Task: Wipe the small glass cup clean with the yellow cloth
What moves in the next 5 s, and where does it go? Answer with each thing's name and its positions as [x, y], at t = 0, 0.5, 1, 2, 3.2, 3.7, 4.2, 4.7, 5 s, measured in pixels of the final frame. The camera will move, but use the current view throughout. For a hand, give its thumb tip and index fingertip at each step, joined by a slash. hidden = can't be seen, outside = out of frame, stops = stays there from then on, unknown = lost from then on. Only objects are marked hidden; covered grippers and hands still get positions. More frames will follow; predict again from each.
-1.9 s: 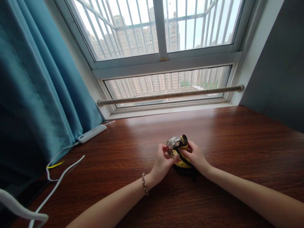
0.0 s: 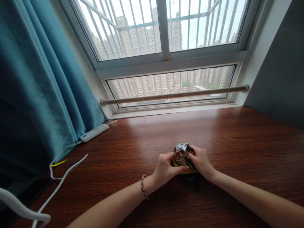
left hand: [187, 169]/[184, 159] [187, 165]/[184, 157] [189, 170]/[183, 151] [187, 168]/[177, 142] [188, 180]/[180, 145] [185, 170]/[183, 149] [187, 172]/[176, 144] [187, 174]/[180, 146] [185, 171]/[176, 143]

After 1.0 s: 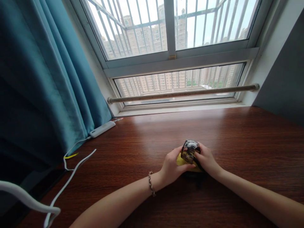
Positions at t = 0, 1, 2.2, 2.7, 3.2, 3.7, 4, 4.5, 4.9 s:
small glass cup: [189, 151] [186, 152] [186, 155] [184, 154] [186, 154] [184, 154] [184, 154] [189, 153] [184, 153]
left hand: [195, 167]/[189, 149] [193, 166]/[183, 140] [194, 177]/[186, 143] [191, 168]/[189, 147] [193, 170]/[182, 142] [193, 172]/[186, 144] [191, 169]/[182, 141] [195, 174]/[185, 142] [193, 170]/[186, 142]
right hand: [191, 149]/[189, 147] [189, 148]/[189, 151] [189, 153]/[190, 153] [188, 153]/[187, 152] [189, 150]/[192, 154] [188, 151]/[190, 153] [188, 151]/[190, 152] [191, 148]/[191, 152] [190, 149]/[189, 147]

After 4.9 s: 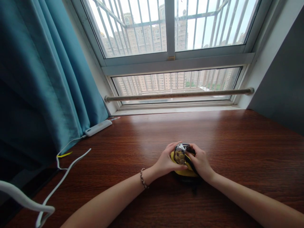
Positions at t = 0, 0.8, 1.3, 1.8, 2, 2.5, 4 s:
left hand: [187, 171]/[182, 143] [180, 155]/[181, 149] [190, 172]/[185, 147] [187, 170]/[180, 139] [186, 170]/[180, 141] [181, 156]/[181, 144] [184, 160]/[181, 149]

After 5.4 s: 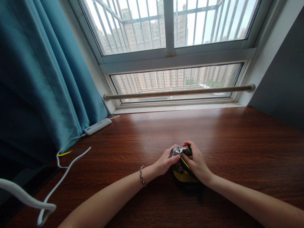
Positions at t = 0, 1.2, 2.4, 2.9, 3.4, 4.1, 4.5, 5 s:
yellow cloth with black trim: [185, 172] [183, 173] [183, 172] [183, 169] [178, 168] [181, 161] [177, 165] [176, 169]
small glass cup: [177, 156] hidden [174, 157] [174, 156] [172, 149] [174, 147] [173, 148] [169, 142]
right hand: [181, 152]/[184, 144] [188, 162]/[179, 162] [184, 170]/[177, 170] [184, 163]/[174, 154] [187, 161]/[181, 154] [190, 151]/[190, 143] [188, 158]/[182, 152] [182, 160]/[176, 155]

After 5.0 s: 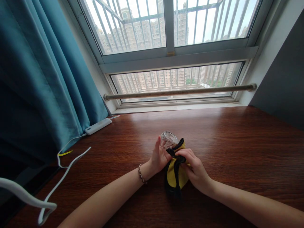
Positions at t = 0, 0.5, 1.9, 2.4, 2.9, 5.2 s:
yellow cloth with black trim: [177, 170] [176, 176] [176, 175] [173, 181] [173, 179] [176, 182]
small glass cup: [169, 142] [170, 146] [168, 147] [171, 150] [174, 152] hidden
left hand: [161, 136]/[172, 138] [164, 138]/[180, 145] [164, 138]/[176, 146] unknown
right hand: [183, 161]/[176, 156] [180, 167]/[172, 162] [182, 170]/[174, 161] [180, 181]/[169, 172] [181, 173]/[171, 159] [186, 157]/[184, 157]

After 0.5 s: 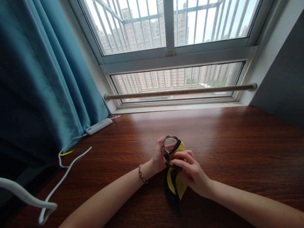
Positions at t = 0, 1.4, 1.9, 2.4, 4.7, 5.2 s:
yellow cloth with black trim: [176, 175] [176, 175] [174, 180] [174, 179] [176, 182] [174, 178]
small glass cup: [170, 146] [169, 147] [171, 150] [175, 152] hidden hidden
right hand: [181, 167]/[172, 162] [183, 170]/[175, 161] [180, 181]/[169, 171] [181, 172]/[172, 159] [186, 157]/[184, 157] [178, 168]/[178, 149]

